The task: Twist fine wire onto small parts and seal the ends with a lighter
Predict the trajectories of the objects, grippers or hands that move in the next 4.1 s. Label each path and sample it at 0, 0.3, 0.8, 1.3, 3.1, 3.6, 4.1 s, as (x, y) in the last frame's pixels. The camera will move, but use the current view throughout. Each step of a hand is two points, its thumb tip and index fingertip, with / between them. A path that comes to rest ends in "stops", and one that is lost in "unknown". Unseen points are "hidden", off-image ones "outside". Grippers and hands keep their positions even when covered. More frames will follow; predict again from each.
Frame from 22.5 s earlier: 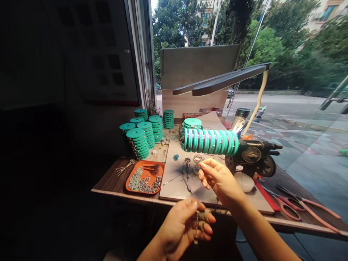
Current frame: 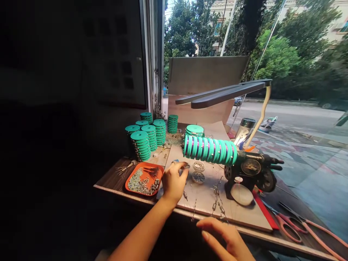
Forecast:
fine wire rig with small metal parts: (185, 194) (185, 195) (186, 204) (185, 192) (187, 213) stops
left hand: (186, 170)/(189, 165) (188, 167)/(190, 167) (195, 183)/(194, 187) (188, 197)/(184, 189) unknown

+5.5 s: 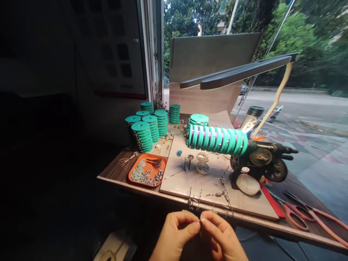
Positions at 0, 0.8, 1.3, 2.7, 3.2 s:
left hand: (203, 223)/(202, 226) (194, 229)/(195, 235) (197, 231)/(195, 235) (194, 231)/(193, 237) (192, 232)/(193, 239)
right hand: (203, 218)/(202, 223) (196, 231)/(193, 233) (194, 228)/(195, 234) (193, 228)/(193, 236) (195, 229)/(194, 238)

